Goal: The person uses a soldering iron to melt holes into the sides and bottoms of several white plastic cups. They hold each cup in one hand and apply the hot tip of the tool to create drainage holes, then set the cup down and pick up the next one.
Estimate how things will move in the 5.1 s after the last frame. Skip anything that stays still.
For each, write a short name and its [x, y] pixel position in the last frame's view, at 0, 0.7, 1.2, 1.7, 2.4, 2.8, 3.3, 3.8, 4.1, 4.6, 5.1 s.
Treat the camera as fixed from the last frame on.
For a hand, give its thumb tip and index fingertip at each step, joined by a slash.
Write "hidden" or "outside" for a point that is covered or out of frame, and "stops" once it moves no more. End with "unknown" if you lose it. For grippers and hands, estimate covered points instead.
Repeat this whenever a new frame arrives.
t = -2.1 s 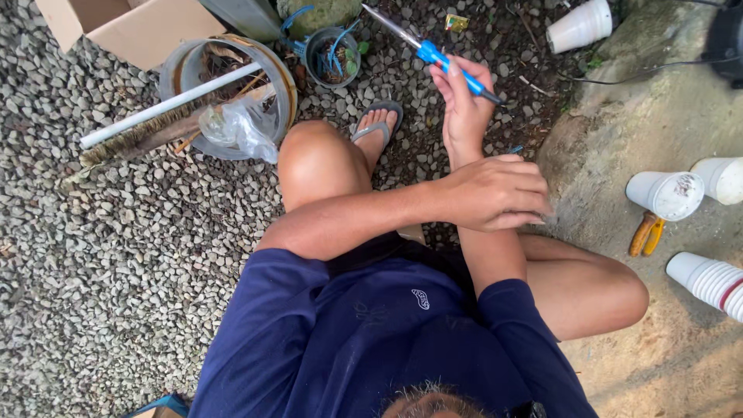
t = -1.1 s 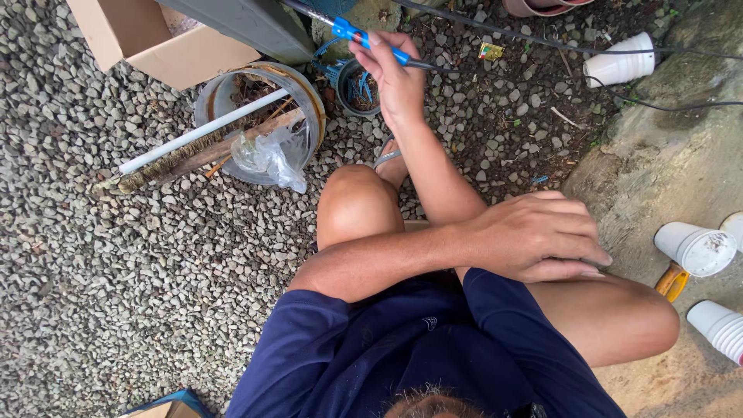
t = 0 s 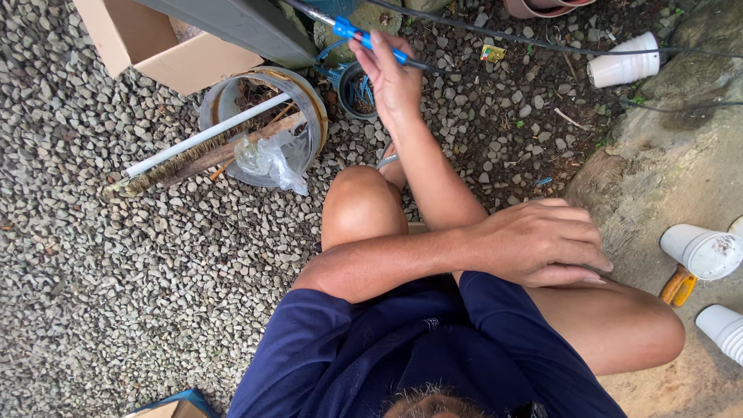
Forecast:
blue soldering iron: [346, 28] [345, 36] [343, 37] [415, 83] [504, 113] [553, 169] [552, 187] [551, 202] stops
white plastic cup with soil residue: [711, 255] [711, 255] [711, 255] [711, 255] [711, 255] [711, 255] [711, 255] [711, 255] [711, 255] [703, 250] [692, 240]
left hand: [590, 285]/[603, 269] [589, 287]/[601, 272] [588, 289]/[602, 275] [592, 294]/[603, 278] [578, 320]/[593, 300] [548, 308]/[567, 289] [665, 250]/[671, 245] [638, 195]/[637, 180] [644, 191]/[650, 180] [644, 177]/[649, 175] [640, 169]/[649, 169]
right hand: [374, 40]/[375, 39] [381, 42]/[383, 51] [376, 48]/[373, 47] [452, 84]/[444, 86] [545, 126]/[541, 123] [579, 181]/[582, 178] [545, 193]/[561, 186] [539, 195]/[549, 186] [538, 189]/[545, 182] [536, 190]/[534, 188] [537, 191]/[539, 187]

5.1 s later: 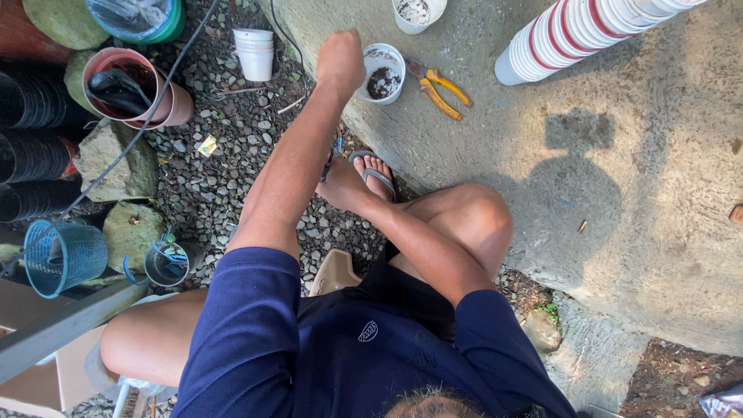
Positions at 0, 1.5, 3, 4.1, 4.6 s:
blue soldering iron: [326, 168] [312, 174] [278, 119] [258, 305] [254, 291]
white plastic cup with soil residue: [380, 74] [295, 47] [2, 351] outside outside
left hand: [350, 59]/[354, 49] [236, 16]/[224, 16] [185, 215]/[93, 200] [143, 217]/outside [145, 215]/outside
right hand: [309, 177]/[312, 170] [309, 171]/[313, 165] [289, 124]/[297, 109] [307, 366]/[358, 311] [305, 347]/[342, 304]

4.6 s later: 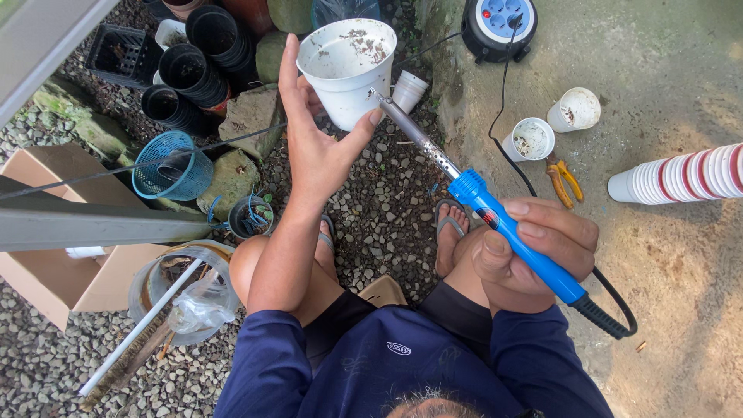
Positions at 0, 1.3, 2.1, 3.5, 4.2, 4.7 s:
blue soldering iron: [470, 189] [466, 185] [464, 185] [571, 139] [552, 147] [546, 182]
white plastic cup with soil residue: [348, 72] [354, 71] [355, 72] [341, 72] [352, 83] [350, 119]
left hand: [377, 116]/[285, 51] [379, 118]/[290, 50] [379, 117]/[292, 51] [339, 103]/[304, 42] [367, 125]/[341, 58] [327, 162]/[336, 85]
right hand: [493, 244]/[532, 230] [481, 237]/[522, 226] [480, 237]/[519, 227] [602, 183]/[639, 182] [586, 191]/[618, 188] [583, 231]/[610, 220]

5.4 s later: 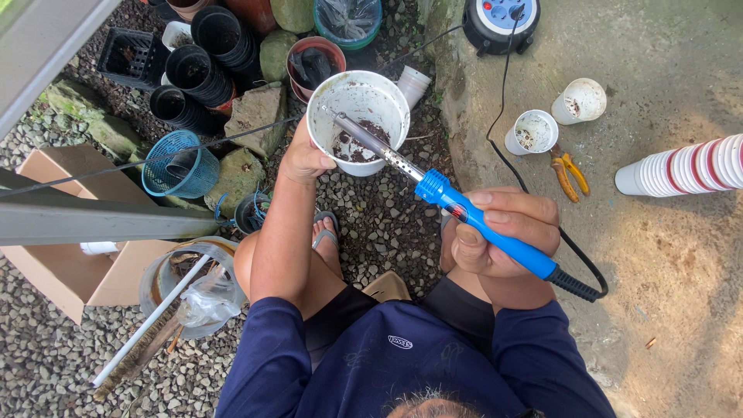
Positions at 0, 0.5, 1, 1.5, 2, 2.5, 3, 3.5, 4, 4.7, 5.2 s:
blue soldering iron: [435, 188] [485, 206] [474, 199] [471, 198] [469, 197] [470, 195] [469, 194] [469, 195] [471, 193] [474, 192] [602, 149]
white plastic cup with soil residue: [359, 122] [333, 83] [337, 85] [338, 87] [338, 86] [339, 86] [340, 85] [340, 85] [340, 85] [343, 83] [323, 79]
left hand: [332, 160]/[347, 86] [314, 119]/[331, 64] [323, 123]/[330, 67] stops
right hand: [465, 232]/[501, 214] [527, 266]/[561, 251] [511, 257]/[544, 241] [504, 256]/[541, 240] [505, 252]/[540, 239] [504, 252]/[540, 237] [504, 247]/[539, 233] [504, 251]/[539, 236] [499, 249]/[540, 234] [506, 245]/[551, 227] [642, 198]/[663, 198]

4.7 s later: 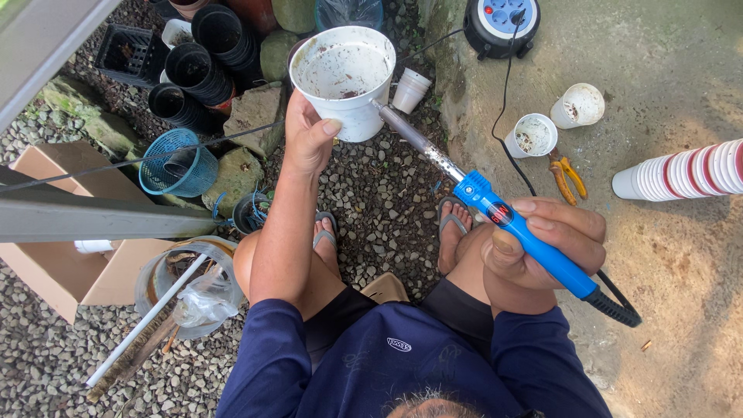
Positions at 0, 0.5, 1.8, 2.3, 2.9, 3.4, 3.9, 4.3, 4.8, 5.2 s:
blue soldering iron: [475, 190] [603, 149] [650, 105] [619, 108] [614, 111] [612, 110] [616, 110] [616, 112] [587, 114] [488, 146]
white plastic cup with soil residue: [345, 81] [325, 77] [277, 65] [337, 137] [328, 149] [325, 179] [369, 184] [367, 179] [345, 182] [374, 175]
left hand: [335, 124]/[327, 61] [306, 109]/[323, 59] [270, 82]/[272, 52] [304, 144]/[326, 103] [312, 142]/[339, 109] [313, 164]/[342, 138] [318, 156]/[350, 133] [318, 153]/[352, 133] [319, 151]/[354, 132] [330, 141]/[366, 123]
right hand: [507, 243]/[552, 227] [642, 198]/[663, 198] [658, 156]/[681, 164] [653, 155]/[673, 160] [651, 158]/[671, 162] [651, 159]/[670, 156] [655, 156]/[674, 160] [654, 158]/[676, 161] [636, 155]/[654, 149] [552, 160]/[555, 148]

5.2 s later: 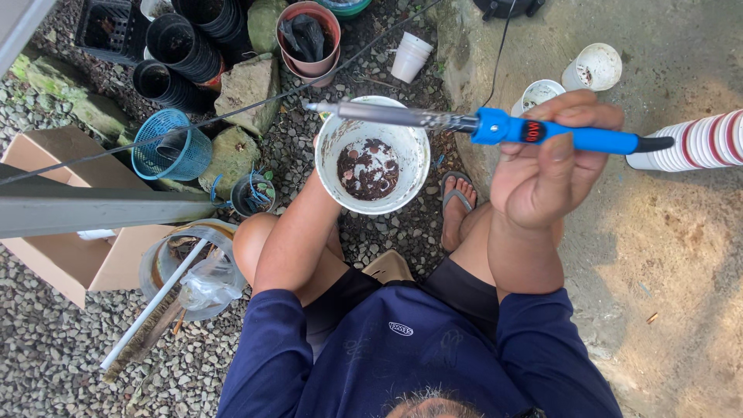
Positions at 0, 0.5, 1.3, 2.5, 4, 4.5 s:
blue soldering iron: [491, 127] [465, 123] [504, 209] [498, 209] [498, 202] [504, 198]
white plastic cup with soil residue: [371, 157] [369, 151] [332, 88] [331, 86] [332, 83] [334, 81]
left hand: [324, 124]/[361, 102] [322, 120]/[361, 99] [282, 114]/[347, 57] [285, 111]/[342, 49] [293, 111]/[330, 49] [297, 110]/[332, 51]
right hand: [562, 140]/[566, 126] [531, 128]/[534, 116] [563, 265]/[593, 242] [551, 270]/[581, 240] [552, 260]/[583, 239] [558, 252]/[590, 230]

